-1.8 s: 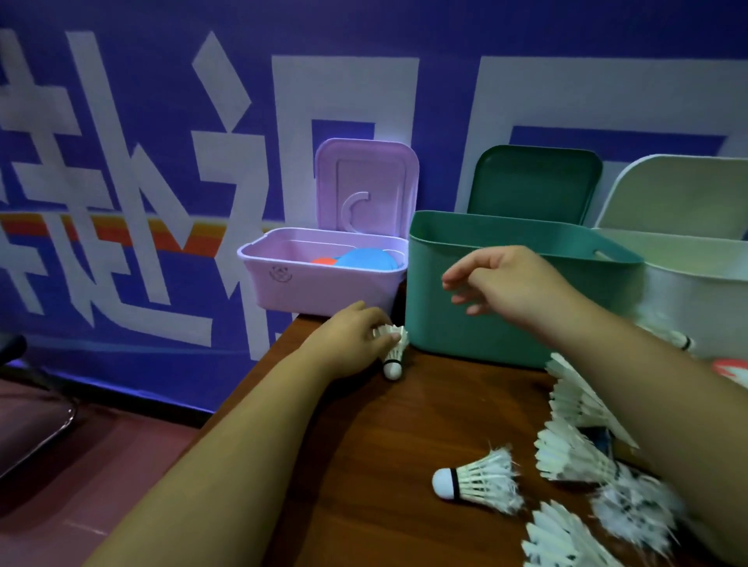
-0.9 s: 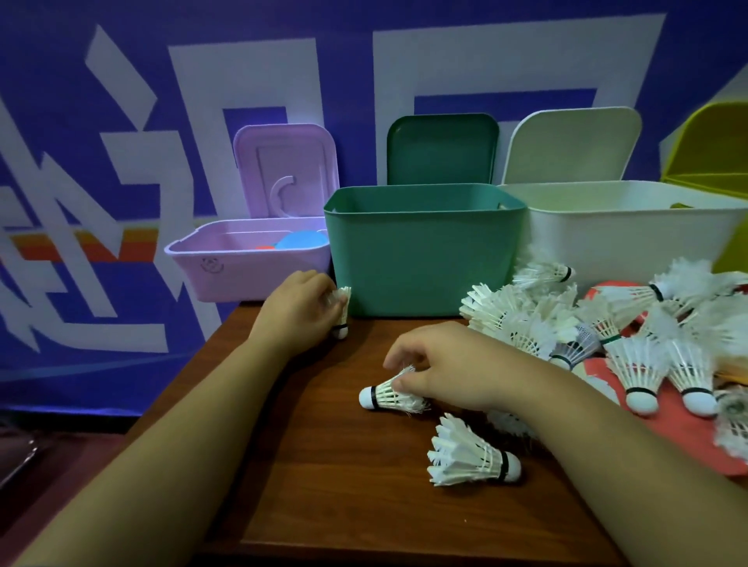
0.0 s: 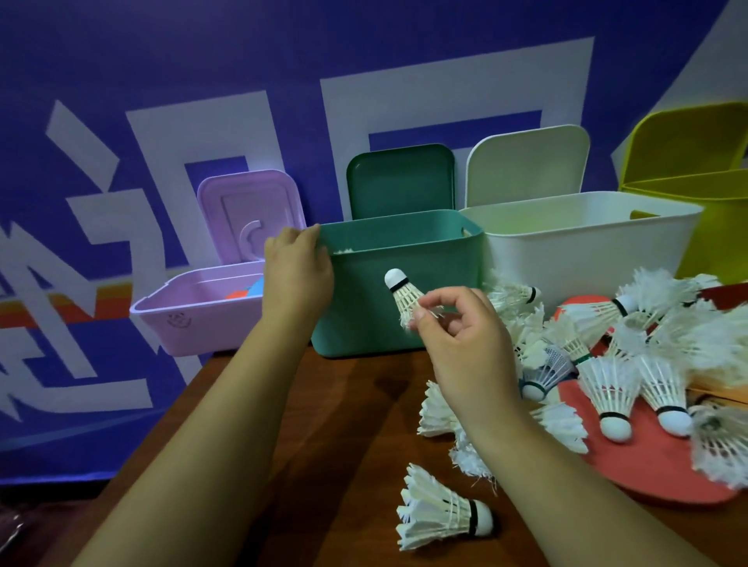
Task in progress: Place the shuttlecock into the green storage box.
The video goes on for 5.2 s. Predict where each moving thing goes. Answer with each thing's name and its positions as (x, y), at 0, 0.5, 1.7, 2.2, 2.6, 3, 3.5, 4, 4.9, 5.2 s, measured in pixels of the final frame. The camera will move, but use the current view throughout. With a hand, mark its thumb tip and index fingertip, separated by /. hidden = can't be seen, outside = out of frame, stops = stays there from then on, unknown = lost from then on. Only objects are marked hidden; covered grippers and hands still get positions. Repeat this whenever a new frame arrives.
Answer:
white feather shuttlecock: (409, 298) (424, 253) hidden hidden hidden hidden hidden hidden hidden hidden
white feather shuttlecock: (438, 413) (438, 413) (445, 407) (427, 343) (363, 275) (333, 261) (321, 225) hidden hidden hidden
white feather shuttlecock: (562, 426) hidden (556, 438) (535, 367) (453, 234) (413, 200) hidden hidden hidden hidden
left hand: (314, 250)/(315, 237) (339, 308)/(341, 280) (440, 414)/(438, 380) (418, 343)/(411, 318) (368, 288)/(341, 258) (339, 281)/(302, 252) (327, 246)/(312, 242) (342, 277)/(340, 253) (425, 472)/(439, 459) (423, 454)/(426, 463)
right hand: (419, 310)/(423, 305) (434, 267)/(434, 253) (542, 446)/(519, 398) (517, 372)/(518, 340) (440, 227)/(469, 229) (408, 197)/(427, 182) (421, 220)/(418, 232) (422, 202)/(417, 216) (442, 409)/(442, 407) (453, 432)/(441, 418)

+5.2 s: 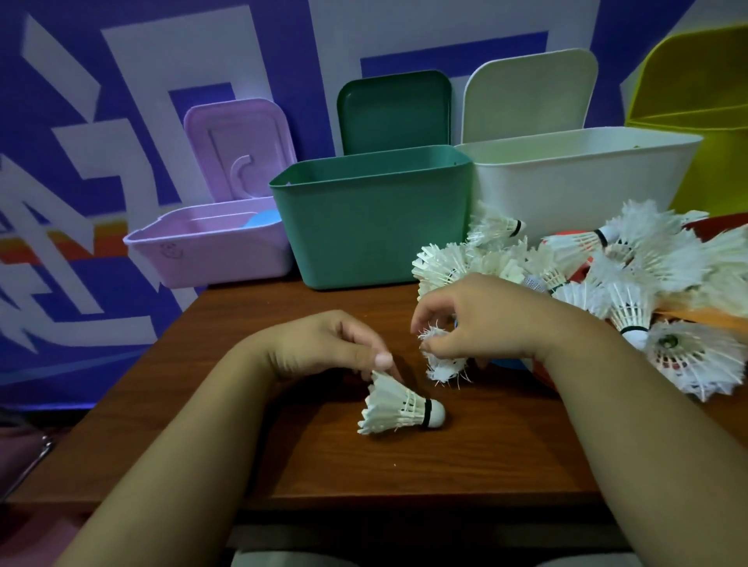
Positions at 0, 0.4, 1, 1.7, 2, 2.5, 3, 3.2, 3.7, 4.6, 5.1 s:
white feather shuttlecock: (399, 407) (399, 407) (390, 347) (345, 142) hidden hidden hidden hidden hidden hidden hidden
frayed white shuttlecock: (444, 358) (422, 316) (426, 270) (458, 242) (459, 238) (462, 197) hidden hidden hidden hidden hidden
white feather shuttlecock: hidden hidden hidden hidden hidden (440, 268) (440, 268) (433, 261) (416, 240) (376, 180) (350, 162)
white feather shuttlecock: hidden hidden hidden hidden hidden hidden hidden hidden (447, 261) (443, 214) (442, 198)
left hand: (392, 362)/(397, 372) (388, 337)/(398, 359) (386, 332)/(386, 330) (331, 160)/(320, 155) (338, 217)/(334, 188) (417, 262)/(418, 249) (414, 261)/(411, 249) (411, 257)/(409, 248) (400, 243)/(400, 234) (358, 199)/(354, 195) (344, 176)/(341, 163)
right hand: (423, 345)/(413, 333) (422, 286)/(400, 280) (450, 255)/(421, 245) (483, 231)/(461, 199) (485, 227)/(462, 206) (480, 177)/(458, 161) (464, 144)/(439, 120) (474, 161)/(443, 160) (444, 264)/(435, 242) (456, 213)/(464, 218) (456, 212)/(461, 213)

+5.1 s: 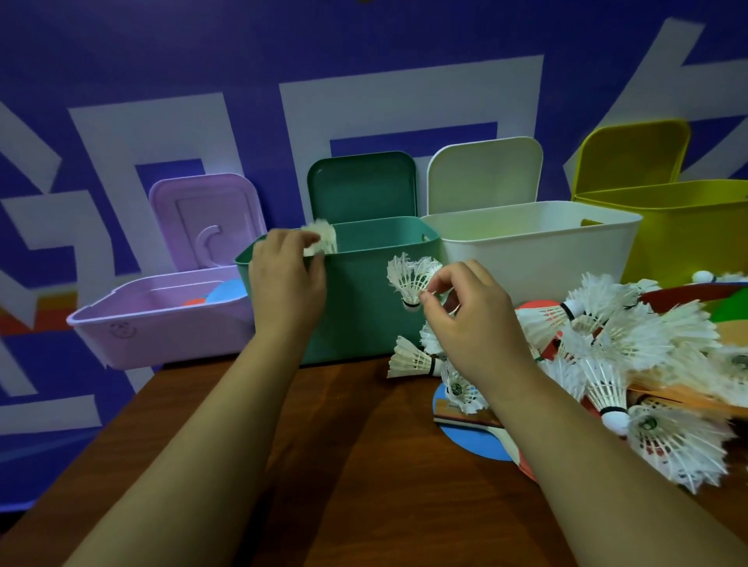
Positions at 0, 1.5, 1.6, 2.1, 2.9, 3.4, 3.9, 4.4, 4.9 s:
white feather shuttlecock: (414, 360) (414, 360) (414, 360) (417, 360) (397, 315) (329, 236) hidden hidden hidden
white feather shuttlecock: hidden (436, 332) (436, 332) (445, 337) (430, 331) (420, 294) (387, 269) hidden hidden
left hand: (314, 255)/(310, 241) (316, 310)/(312, 259) (322, 308)/(316, 259) (409, 346)/(386, 342) (391, 327)/(390, 325) (321, 261)/(321, 254) (271, 281)/(258, 251) (350, 321)/(354, 294) (411, 346)/(402, 351)
right hand: (427, 292)/(432, 294) (439, 259)/(426, 261) (448, 274)/(434, 276) (455, 354)/(435, 358) (439, 305)/(430, 287) (450, 296)/(432, 291) (404, 290)/(402, 264) (420, 240)/(422, 222) (458, 303)/(443, 304)

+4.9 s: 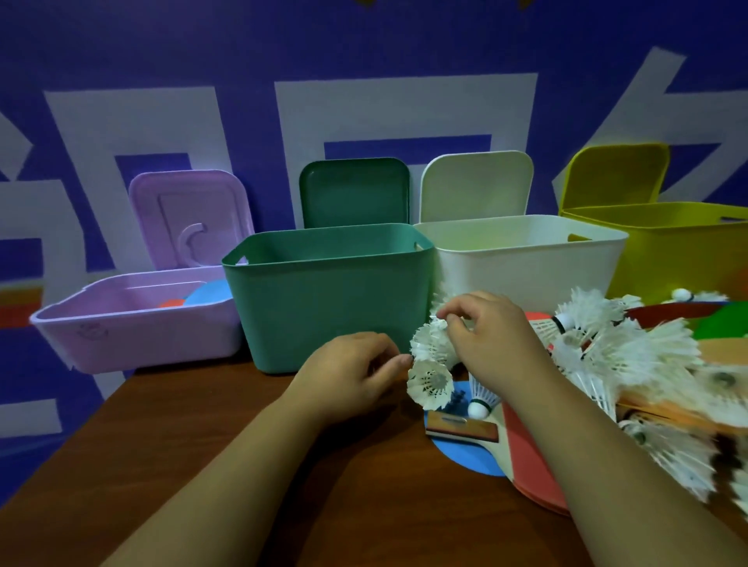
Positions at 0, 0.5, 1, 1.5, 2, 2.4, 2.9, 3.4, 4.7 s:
white feather shuttlecock: (430, 385) (408, 376) (393, 361) (372, 320) (351, 287) (328, 246) hidden hidden hidden
white feather shuttlecock: (437, 339) (437, 339) (431, 345) (418, 320) (439, 286) (435, 280) (433, 277) (379, 228) hidden
white feather shuttlecock: hidden hidden hidden hidden (405, 372) (405, 372) (405, 372) (361, 368) (376, 332)
left hand: (405, 357)/(395, 362) (394, 358)/(390, 364) (378, 344)/(372, 356) (350, 310)/(348, 329) (321, 286)/(332, 302) (300, 245)/(306, 258) (324, 292)/(313, 258) (381, 339)/(362, 322) (366, 310)/(362, 307)
right hand: (453, 314)/(438, 315) (449, 334)/(433, 333) (445, 354)/(420, 345) (433, 318)/(433, 317) (464, 288)/(460, 293) (458, 295)/(458, 297) (453, 295)/(455, 297) (408, 234)/(422, 192) (422, 333)/(413, 340)

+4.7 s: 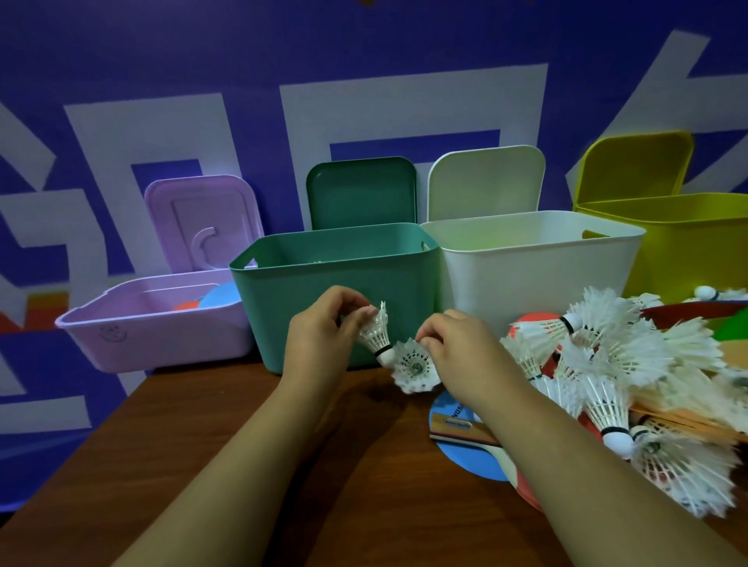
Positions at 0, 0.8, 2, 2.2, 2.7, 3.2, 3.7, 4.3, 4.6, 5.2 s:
white feather shuttlecock: (376, 334) (333, 258) hidden hidden hidden hidden hidden hidden hidden hidden
white feather shuttlecock: (415, 366) (422, 296) hidden hidden hidden hidden hidden hidden hidden hidden
white feather shuttlecock: (454, 363) (454, 363) (454, 363) (462, 365) (429, 351) (411, 312) (272, 229) hidden hidden hidden
bluish-white plastic shuttlecock: (487, 403) (487, 403) (487, 403) (487, 403) (494, 383) (488, 335) (439, 340) (383, 184) hidden hidden
left hand: (369, 312)/(365, 309) (321, 307)/(330, 281) (444, 386)/(460, 370) (440, 381)/(453, 369) (411, 351)/(413, 333) (391, 338)/(406, 327) (280, 288)/(295, 240) (314, 327)/(327, 293) (344, 343)/(362, 317) (459, 395)/(481, 370)
right hand: (427, 334)/(418, 341) (448, 295)/(444, 273) (494, 347)/(485, 349) (488, 371)/(480, 356) (488, 364)/(475, 336) (481, 349)/(474, 344) (451, 353)/(439, 350) (420, 198)/(409, 189) (441, 251)/(422, 248) (545, 349)/(523, 346)

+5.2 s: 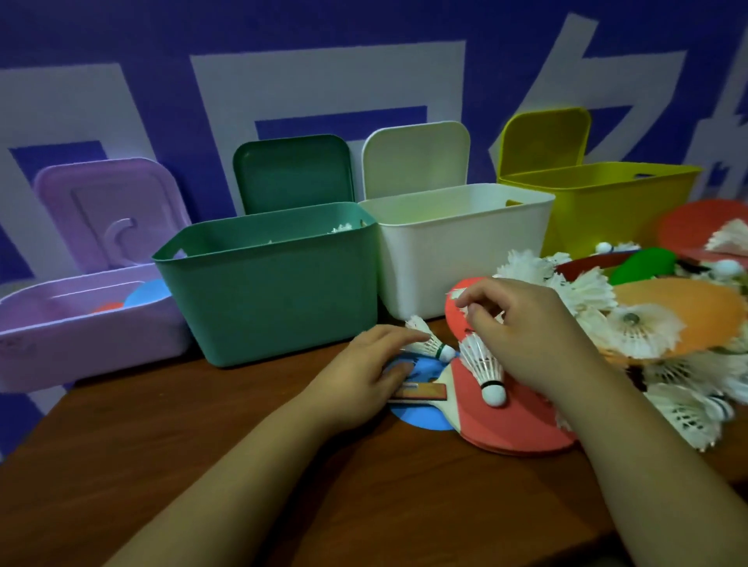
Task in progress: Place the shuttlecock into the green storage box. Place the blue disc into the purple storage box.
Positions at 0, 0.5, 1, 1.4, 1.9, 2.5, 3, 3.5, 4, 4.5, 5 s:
green-banded feather shuttlecock: (429, 340) (429, 340) (425, 346) (380, 326) (341, 280) (256, 238) (208, 207) (298, 235) (298, 235) hidden hidden
white feather shuttlecock: (484, 369) (484, 369) (478, 372) (437, 322) (359, 250) hidden hidden hidden hidden hidden hidden
red table tennis paddle: (497, 412) (497, 412) (497, 412) (497, 412) (497, 412) (497, 412) (497, 412) (497, 412) (497, 412) (480, 412) (440, 361)
left hand: (406, 361)/(424, 335) (404, 365)/(421, 359) (400, 363)/(418, 359) (362, 327)/(363, 310) (324, 306)/(331, 299) (235, 275)/(238, 266) (201, 241)/(198, 240) (287, 247)/(294, 222) (334, 339)/(346, 334) (406, 410)/(404, 381) (397, 330)/(403, 337)
right hand: (477, 308)/(458, 308) (471, 330)/(460, 323) (460, 337)/(448, 330) (452, 322)/(442, 318) (390, 257)/(384, 252) (359, 239)/(353, 210) (353, 266)/(343, 256) (352, 264)/(341, 260) (394, 261)/(369, 259) (456, 351)/(431, 349) (437, 369)/(427, 342)

